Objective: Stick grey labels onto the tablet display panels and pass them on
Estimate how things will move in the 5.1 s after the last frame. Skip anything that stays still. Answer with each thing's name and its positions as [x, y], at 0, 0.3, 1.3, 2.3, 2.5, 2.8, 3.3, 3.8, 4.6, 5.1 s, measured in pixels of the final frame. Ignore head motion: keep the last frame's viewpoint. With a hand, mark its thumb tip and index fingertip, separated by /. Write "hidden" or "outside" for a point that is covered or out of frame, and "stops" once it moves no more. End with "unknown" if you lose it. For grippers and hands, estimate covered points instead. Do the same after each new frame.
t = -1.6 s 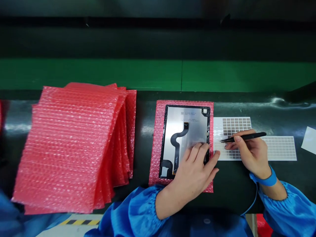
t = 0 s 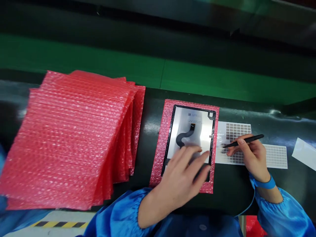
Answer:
black tweezers: [244, 141] [233, 132] [190, 115] [228, 118] [255, 130] [254, 136] [251, 136] [247, 141] [258, 144] [258, 144]
tablet display panel: [191, 142] [191, 142] [191, 142] [191, 142] [191, 148] [195, 146] [218, 75] [249, 73] hidden hidden
pink bubble wrap bag: [187, 146] [187, 146] [187, 146] [187, 146] [188, 153] [189, 149] [213, 81] [216, 91] stops
bunch of pink bubble wrap bags: hidden hidden hidden hidden hidden hidden hidden hidden [259, 209] [247, 204]
left hand: [205, 164]/[209, 153] [171, 142]/[173, 133] [173, 140]/[172, 129] [162, 137]/[162, 141] [166, 138]/[166, 144] [177, 137]/[167, 130] [209, 57]/[203, 56] [232, 124]/[232, 109] [229, 206]/[249, 198] unknown
right hand: [238, 138]/[237, 142] [226, 129]/[226, 133] [181, 113]/[185, 117] [223, 112]/[221, 115] [252, 127]/[247, 127] [250, 134]/[245, 131] [253, 134]/[241, 133] [245, 131]/[250, 143] [266, 204]/[266, 206] [268, 190]/[274, 191]

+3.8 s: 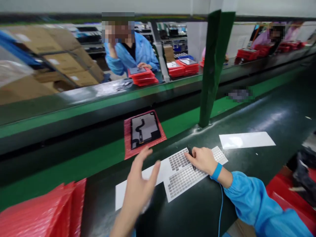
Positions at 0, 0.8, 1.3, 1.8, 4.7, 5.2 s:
bunch of pink bubble wrap bags: hidden [277, 211] [274, 217] [271, 211] outside outside
left hand: [158, 160]/[153, 150] outside/[215, 210] unknown
right hand: [186, 153]/[195, 158] [275, 200]/[279, 202] [273, 180]/[277, 177] [284, 200]/[287, 192] outside/[12, 226] [20, 225]/[55, 205]

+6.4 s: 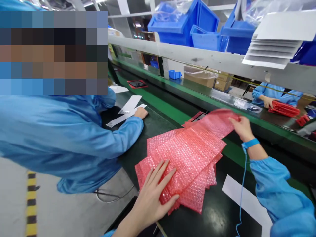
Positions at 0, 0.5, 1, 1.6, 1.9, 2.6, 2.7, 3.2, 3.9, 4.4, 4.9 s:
bunch of pink bubble wrap bags: [185, 155] [185, 152] [190, 145] [183, 158] [179, 154] [181, 161] stops
pink bubble wrap bag: hidden hidden hidden hidden hidden [182, 160] [181, 160] [255, 221] outside outside outside
tablet display panel: hidden hidden outside outside outside outside outside outside outside outside [273, 171]
left hand: [174, 190]/[176, 169] [153, 176]/[148, 158] [156, 169]/[149, 158] [157, 169]/[149, 156] unknown
right hand: [226, 117]/[229, 119] [225, 117]/[228, 115] [221, 116]/[219, 112] [210, 131]/[210, 130] [208, 134]/[208, 129] [262, 167]/[259, 162] [276, 180]/[273, 176] [315, 235]/[310, 229] outside outside outside

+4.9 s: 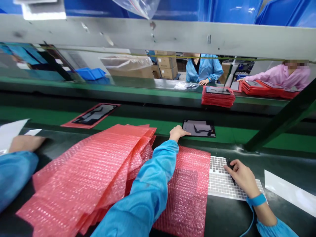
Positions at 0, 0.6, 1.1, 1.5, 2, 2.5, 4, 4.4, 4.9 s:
black tweezers: [231, 171] [231, 171] [230, 165] [225, 159] [224, 157] [222, 159] [220, 155] stops
tablet display panel: [199, 128] [195, 125] [184, 170] [184, 168] [181, 171] stops
left hand: [186, 130]/[182, 130] [175, 119]/[172, 115] [182, 141]/[181, 141] [209, 197]/[211, 180] [204, 194]/[203, 175] [213, 199]/[210, 174] [204, 190]/[203, 176] [200, 194]/[200, 174] [198, 191]/[199, 175]
right hand: [226, 165]/[231, 167] [228, 163]/[232, 167] [231, 160]/[233, 165] [223, 163]/[224, 159] [223, 160]/[223, 160] [220, 166]/[220, 163] [222, 159]/[222, 158] stops

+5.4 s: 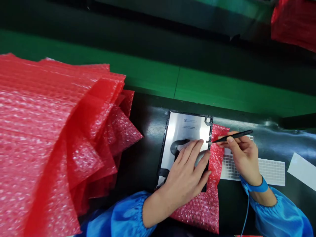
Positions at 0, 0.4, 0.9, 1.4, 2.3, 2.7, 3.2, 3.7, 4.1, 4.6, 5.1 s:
black tweezers: [233, 136] [230, 136] [230, 136] [241, 136] [259, 161] [252, 162] [248, 167] [248, 166] [249, 165] stops
left hand: [207, 168]/[209, 152] [207, 166]/[208, 149] [208, 165]/[208, 147] [208, 164]/[208, 144] [219, 191]/[223, 169] [217, 188]/[220, 169] stops
right hand: [228, 137]/[227, 134] [223, 137]/[223, 134] [222, 137]/[222, 134] [236, 137]/[234, 133] [251, 161]/[251, 155] [242, 162]/[242, 157] [238, 168]/[238, 162] [238, 167]/[238, 161] [239, 167]/[238, 161] [240, 165]/[238, 160] [240, 163]/[239, 160]

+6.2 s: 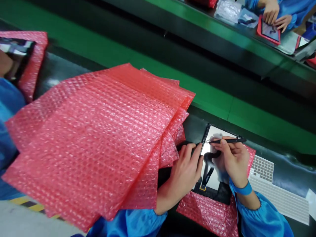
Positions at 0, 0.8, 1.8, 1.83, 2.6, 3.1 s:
black tweezers: [227, 141] [224, 140] [224, 139] [225, 140] [277, 168] [286, 176]
tablet display panel: [217, 163] [217, 163] [217, 163] [217, 163] [218, 167] [217, 173]
left hand: [200, 157]/[202, 145] [200, 157]/[202, 145] [200, 157]/[206, 143] [200, 157]/[205, 143] [214, 164]/[203, 159] [212, 170]/[202, 159]
right hand: [221, 139]/[220, 138] [220, 138]/[219, 137] [219, 138]/[218, 136] [219, 138]/[218, 136] [277, 168]/[271, 163] [289, 176]/[278, 169]

